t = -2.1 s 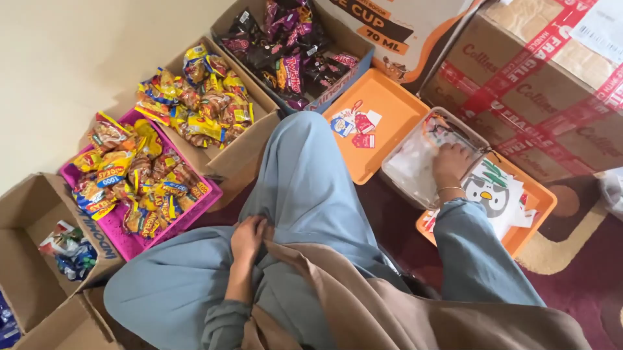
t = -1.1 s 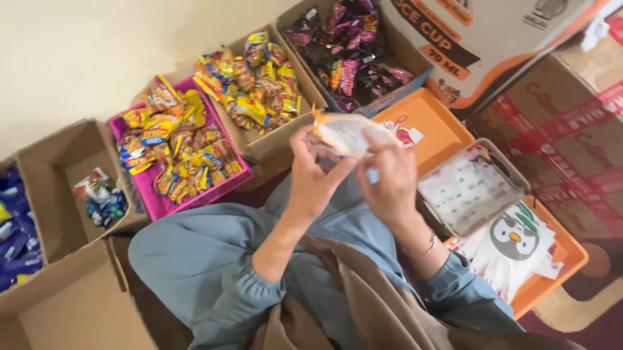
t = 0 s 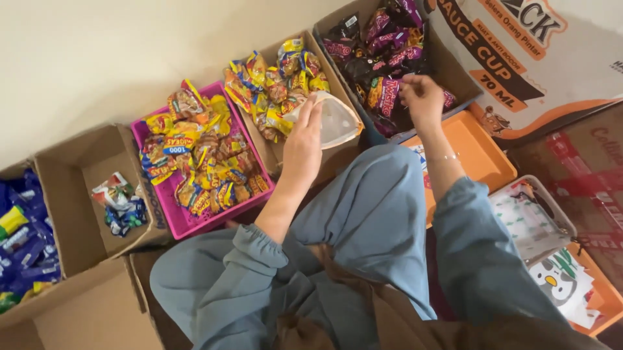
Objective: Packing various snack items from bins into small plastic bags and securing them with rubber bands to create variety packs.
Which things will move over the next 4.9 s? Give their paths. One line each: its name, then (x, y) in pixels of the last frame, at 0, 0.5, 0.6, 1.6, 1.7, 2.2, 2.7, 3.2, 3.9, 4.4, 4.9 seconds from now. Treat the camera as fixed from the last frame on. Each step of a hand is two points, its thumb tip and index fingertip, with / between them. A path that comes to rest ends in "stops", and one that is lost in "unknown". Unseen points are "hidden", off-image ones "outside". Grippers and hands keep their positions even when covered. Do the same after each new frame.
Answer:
translucent daisy-print bag with orange drawstring: (329, 121) (368, 110) (370, 111) (346, 124) (336, 122) (303, 126) (260, 133) (258, 141) (261, 142) (257, 150) (191, 170)
purple and black snack packet: (384, 96) (398, 83) (409, 79) (364, 131) (355, 134) (298, 141) (248, 148) (245, 147) (248, 146) (243, 157) hidden
yellow snack packet: hidden hidden hidden hidden hidden hidden hidden (307, 119) (304, 100) (262, 141) (183, 181)
left hand: (315, 127)/(322, 102) (349, 110)/(359, 82) (351, 110)/(360, 82) (340, 134)/(357, 107) (343, 141)/(362, 113) (314, 159)/(332, 131) (232, 152)/(233, 120) (231, 158)/(229, 122) (238, 151)/(233, 122) (243, 166)/(237, 130) (209, 199)/(205, 162)
right hand: (406, 87)/(405, 79) (391, 101)/(393, 94) (401, 95)/(406, 90) (381, 143)/(377, 132) (366, 150)/(360, 135) (332, 155)/(329, 151) (268, 105)/(251, 99) (313, 124)/(310, 114) (315, 86)/(312, 86) (259, 167)/(259, 127) (222, 171)/(216, 172)

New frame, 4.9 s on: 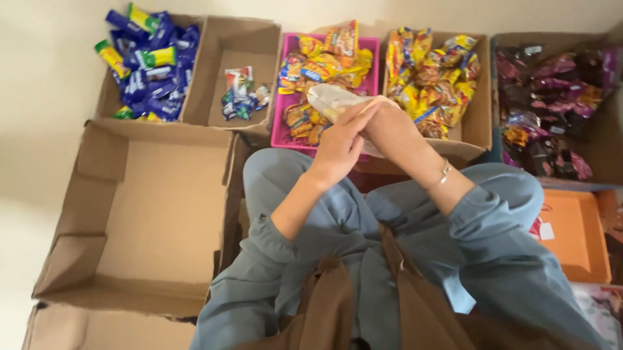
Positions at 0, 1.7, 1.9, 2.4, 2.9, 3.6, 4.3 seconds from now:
translucent daisy-print bag with orange drawstring: (341, 107) (209, 83) (210, 79) (210, 71) (193, 69) (242, 92) (214, 57)
yellow snack packet: (334, 112) (213, 85) (212, 82) (209, 73) (196, 73) hidden hidden
blue Pilus snack packet: hidden hidden (239, 35) (229, 47) (238, 72) (248, 102) (215, 55)
left hand: (356, 138)/(382, 104) (204, 98)/(190, 64) (201, 95)/(190, 61) (204, 88)/(189, 48) (236, 94)/(229, 49) (246, 88)/(216, 74) (182, 109)/(169, 99)
right hand: (371, 122)/(365, 119) (248, 99)/(249, 91) (244, 49)/(240, 38) (227, 32)/(227, 20) (240, 82)/(233, 78) (253, 96)/(260, 84) (223, 37)/(229, 32)

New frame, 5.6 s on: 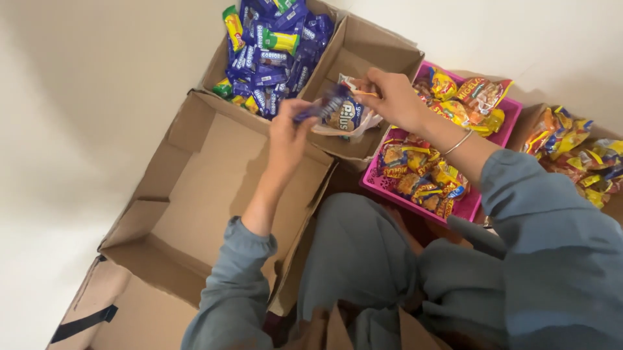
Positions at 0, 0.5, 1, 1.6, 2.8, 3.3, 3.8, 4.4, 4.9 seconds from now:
translucent daisy-print bag with orange drawstring: (347, 111) (366, 138) (401, 198) (383, 282) (381, 261) (378, 271) (420, 307) outside outside
dark blue Goriorio cookie packet: (321, 105) (359, 139) (398, 202) (383, 285) (381, 244) hidden hidden hidden hidden
left hand: (314, 115)/(305, 103) (356, 144)/(344, 128) (376, 185)/(365, 177) (367, 269)/(357, 261) (284, 215)/(282, 208) (279, 203)/(270, 203) (419, 331)/(427, 279) outside outside
right hand: (357, 99)/(366, 94) (377, 139)/(386, 129) (447, 194)/(455, 197) (447, 276)/(453, 264) (504, 241)/(488, 235) (493, 252)/(489, 255) (446, 302)/(452, 304) outside outside

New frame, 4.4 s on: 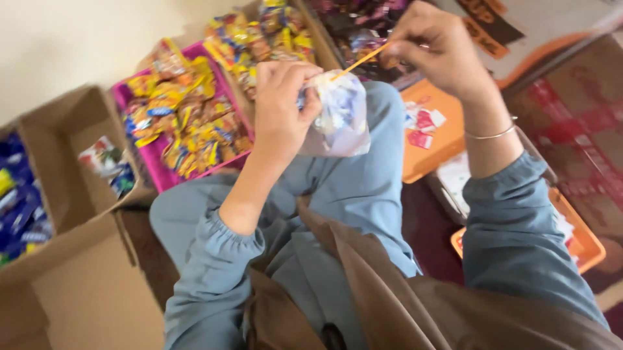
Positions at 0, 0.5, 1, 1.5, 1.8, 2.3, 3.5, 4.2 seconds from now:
translucent daisy-print bag with orange drawstring: (336, 115) (413, 106) (412, 100) (401, 101) (385, 96) (335, 102) (323, 123) (348, 120)
blue and white gift tag: (410, 116) (410, 116) (410, 116) (412, 122) (420, 116) (406, 89) (403, 105) (404, 57)
left hand: (312, 94)/(318, 73) (401, 78)/(407, 69) (396, 74)/(398, 68) (383, 79)/(380, 75) (366, 74)/(366, 68) (313, 84)/(311, 76) (308, 101)/(307, 96) (340, 101)/(337, 93)
right hand: (388, 50)/(387, 52) (445, 107)/(446, 105) (410, 131)/(405, 125) (406, 137)/(413, 129) (415, 111)/(418, 106) (394, 92)/(384, 76) (385, 105)/(390, 104) (388, 91)/(379, 68)

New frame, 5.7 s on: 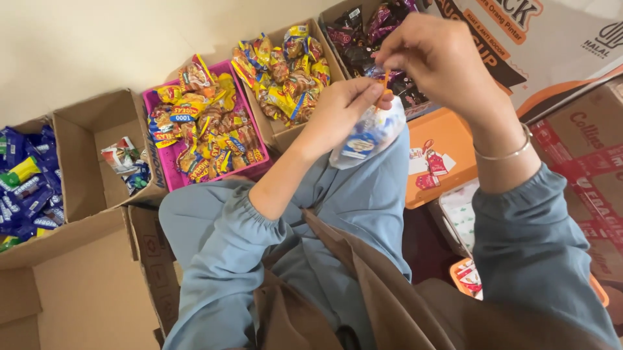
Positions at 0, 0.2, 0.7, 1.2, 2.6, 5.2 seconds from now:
translucent daisy-print bag with orange drawstring: (370, 133) (366, 144) (371, 126) (381, 144) (199, 148) (13, 283)
blue and white gift tag: (359, 146) (344, 146) (355, 141) (398, 138) (194, 132) outside
left hand: (377, 92)/(387, 97) (376, 98)/(383, 100) (373, 97)/(369, 80) (380, 95)/(387, 96) (168, 150)/(170, 138) (61, 276)/(10, 287)
right hand: (391, 61)/(386, 59) (392, 62)/(392, 55) (384, 107)/(390, 99) (384, 103)/(387, 101) (322, 116)/(322, 109) unknown

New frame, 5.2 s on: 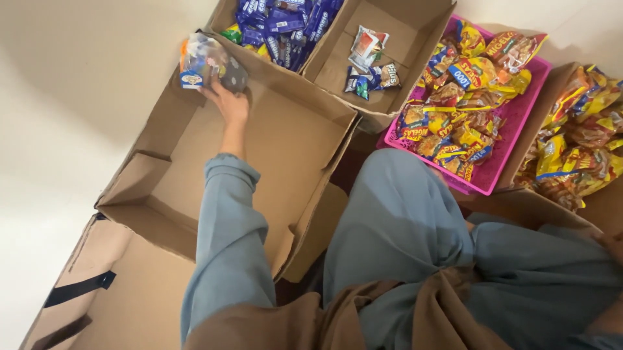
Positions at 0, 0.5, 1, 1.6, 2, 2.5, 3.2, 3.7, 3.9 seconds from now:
translucent daisy-print bag with orange drawstring: (214, 66) (220, 82) stops
blue and white gift tag: (192, 80) (200, 99) stops
left hand: (242, 92)/(214, 71) (289, 101)/(263, 90) (455, 170)/(475, 148) (459, 213)/(466, 207) (466, 217)/(472, 210) outside outside outside outside

